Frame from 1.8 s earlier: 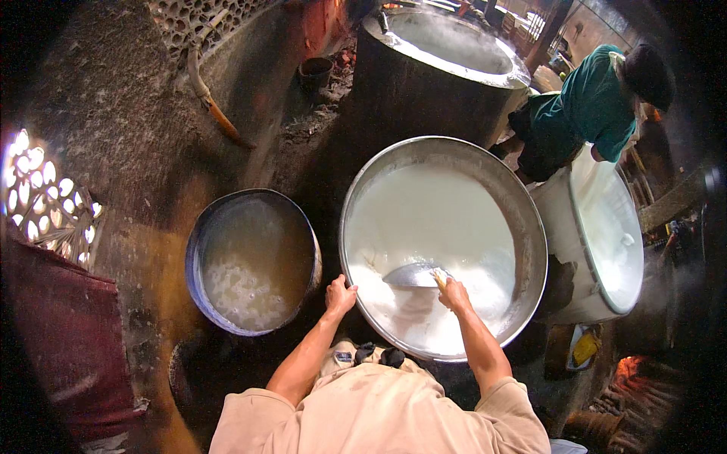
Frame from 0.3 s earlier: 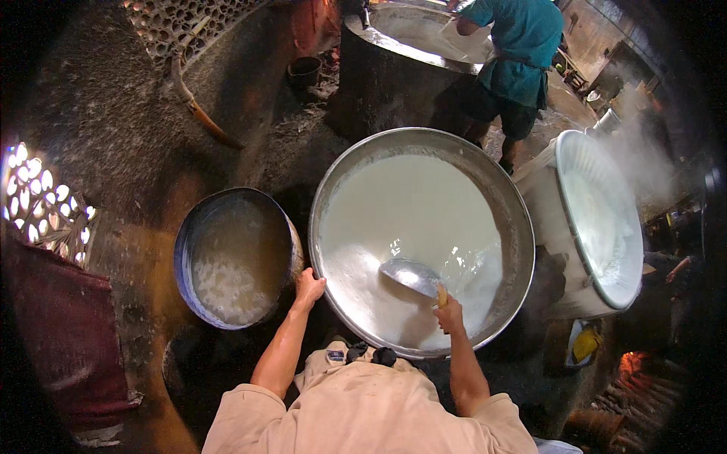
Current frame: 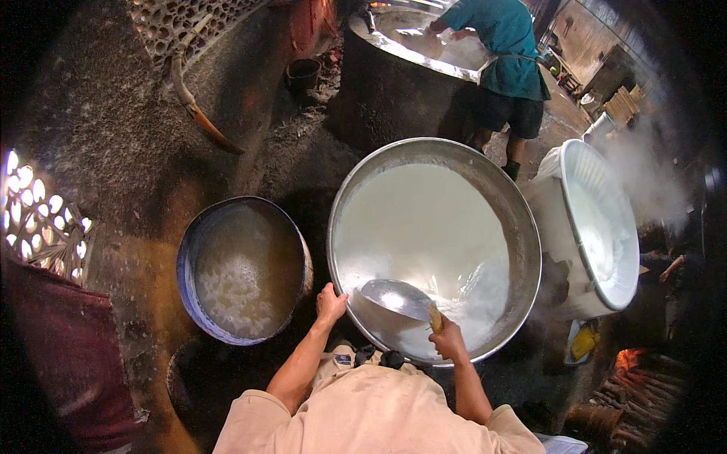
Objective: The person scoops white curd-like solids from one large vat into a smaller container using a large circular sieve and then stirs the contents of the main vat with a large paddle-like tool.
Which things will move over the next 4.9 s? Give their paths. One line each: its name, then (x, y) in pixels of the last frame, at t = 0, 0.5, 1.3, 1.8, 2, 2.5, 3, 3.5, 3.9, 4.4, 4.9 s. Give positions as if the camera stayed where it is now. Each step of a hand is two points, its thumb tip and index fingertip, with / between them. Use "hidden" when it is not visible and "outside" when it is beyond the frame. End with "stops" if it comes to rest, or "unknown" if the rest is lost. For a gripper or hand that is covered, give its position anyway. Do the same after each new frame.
large round metal scoop with wooden handle: (400, 301) (390, 240) (463, 312) (493, 256) (461, 270) (406, 300) (388, 231) (413, 280) (460, 312) (494, 251) (433, 288)
left hand: (346, 294)/(336, 290) (349, 294)/(339, 288) (339, 291)/(329, 284) (336, 289)/(328, 283) (336, 291)/(327, 284) (344, 293)/(331, 285) (349, 293)/(338, 287) (346, 292)/(334, 285) (339, 289)/(329, 281) (334, 288)/(321, 279) (339, 290)/(327, 282)
right hand: (436, 334)/(439, 311) (424, 261)/(422, 242) (498, 332)/(497, 318) (512, 284)/(515, 272) (486, 297)/(486, 288) (434, 334)/(437, 319) (438, 264)/(435, 242) (443, 295)/(445, 287) (488, 331)/(488, 317) (517, 285)/(520, 270) (457, 317)/(459, 303)

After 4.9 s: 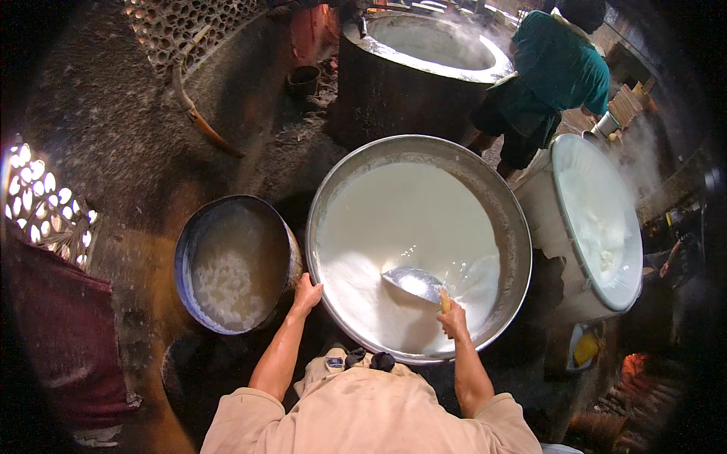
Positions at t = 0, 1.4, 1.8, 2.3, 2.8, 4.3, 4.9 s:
large round metal scoop with wooden handle: (416, 285) (415, 295) (457, 314) (465, 256) (402, 291) (249, 227) (253, 283)
left hand: (320, 284)/(310, 277) (324, 284)/(314, 276) (316, 283)/(305, 275) (318, 283)/(308, 274) (323, 285)/(312, 276) (209, 373)/(211, 373) (209, 392)/(208, 391)
right hand: (440, 315)/(443, 301) (439, 313)/(440, 301) (496, 336)/(496, 318) (482, 286)/(484, 276) (430, 321)/(432, 309) (280, 230)/(289, 236) (269, 317)/(271, 319)

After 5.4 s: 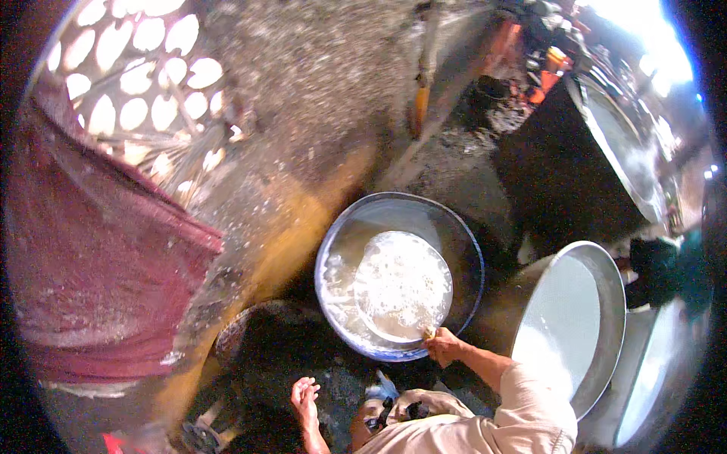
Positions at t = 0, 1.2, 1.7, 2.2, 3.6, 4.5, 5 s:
large round metal scoop with wooden handle: (403, 287) (534, 359) (534, 326) (430, 240) (546, 331) (534, 344) (451, 257)
left hand: (310, 387)/(307, 380) (467, 359)/(466, 351) (436, 365)/(436, 356) (326, 383)/(321, 376) (416, 365)/(415, 356) (445, 364)/(445, 353) (362, 381)/(357, 372)
right hand: (423, 342)/(428, 345) (512, 396)/(513, 397) (506, 374)/(508, 380) (463, 274)/(464, 274) (545, 385)/(546, 385) (502, 371)/(503, 374) (469, 313)/(469, 316)

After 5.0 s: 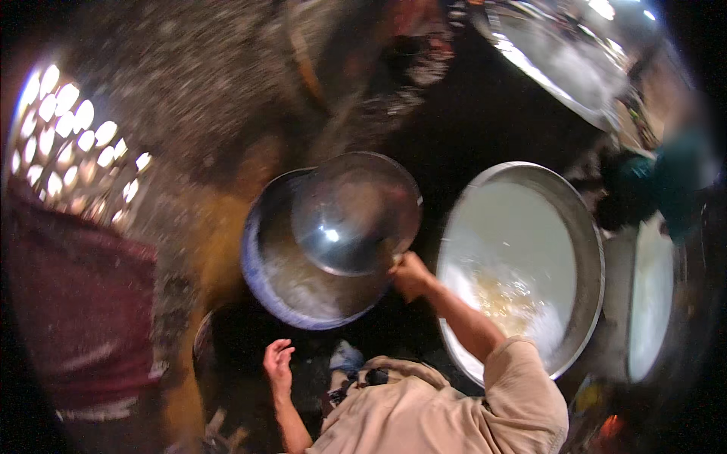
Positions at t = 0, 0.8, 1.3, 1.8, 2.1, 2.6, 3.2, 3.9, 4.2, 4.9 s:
large round metal scoop with wooden handle: (357, 215) (317, 266) (386, 252) (514, 284) (514, 291) (520, 306) (555, 258) (490, 273) (498, 306) (565, 327)
left hand: (287, 350)/(284, 342) (253, 394)/(250, 390) (288, 351)/(284, 343) (370, 332)/(369, 322) (396, 318)/(397, 308) (419, 315)/(409, 302) (438, 313)/(426, 302) (442, 313)/(429, 302) (441, 312)/(429, 301) (425, 304)/(413, 293)
right hand: (392, 267)/(395, 271) (336, 306)/(340, 309) (427, 314)/(431, 312) (516, 337)/(518, 337) (502, 339)/(504, 340) (511, 347)/(512, 347) (569, 304)/(577, 293) (512, 293)/(513, 289) (517, 325)/(518, 321) (586, 357)/(588, 347)

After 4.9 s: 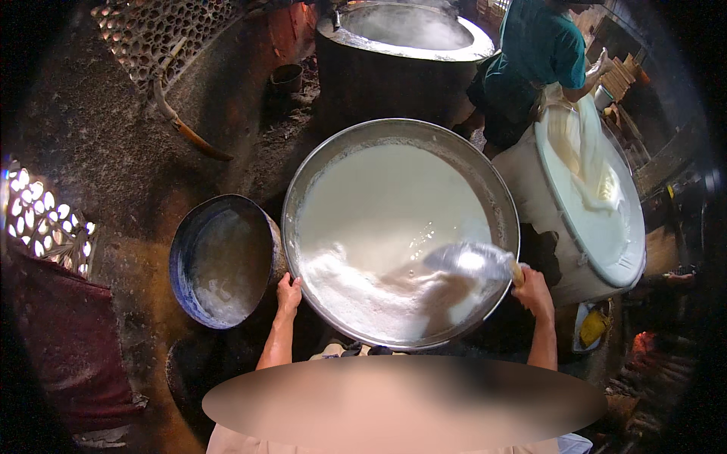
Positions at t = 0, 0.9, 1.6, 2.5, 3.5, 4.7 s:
large round metal scoop with wooden handle: (471, 261) (402, 267) (343, 201) (430, 289) (422, 258) (350, 228)
left hand: (301, 277)/(291, 271) (309, 279)/(297, 270) (319, 283)/(305, 266) (309, 279)/(294, 264) (308, 278)/(293, 265) (316, 282)/(306, 268)
right hand: (517, 285)/(516, 273) (428, 294)/(433, 289) (380, 228)/(385, 216) (460, 306)/(462, 294) (449, 286)/(454, 281) (384, 243)/(385, 233)

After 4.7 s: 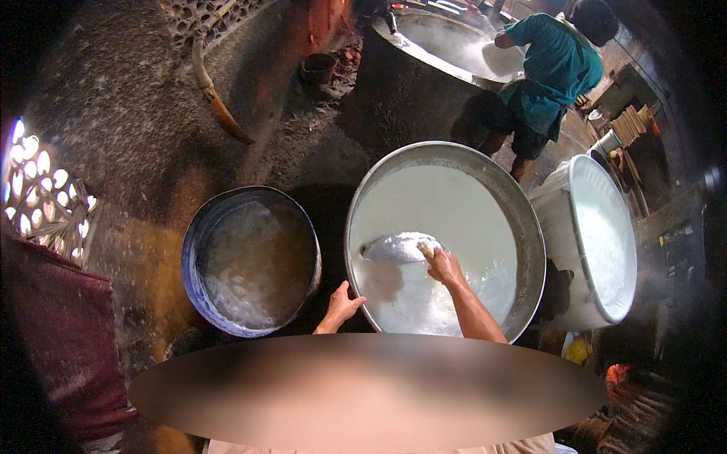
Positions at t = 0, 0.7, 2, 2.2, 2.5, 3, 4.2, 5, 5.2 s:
large round metal scoop with wooden handle: (402, 247) (470, 311) (425, 296) (413, 303) (412, 258) (411, 262) (505, 260) (417, 302) (409, 303)
right hand: (436, 266)/(437, 257) (500, 329)/(500, 319) (451, 329)/(455, 320) (446, 336)/(449, 322) (460, 293)/(462, 271) (443, 279)/(443, 268) (522, 291)/(526, 282) (445, 335)/(448, 322) (449, 338)/(450, 319)

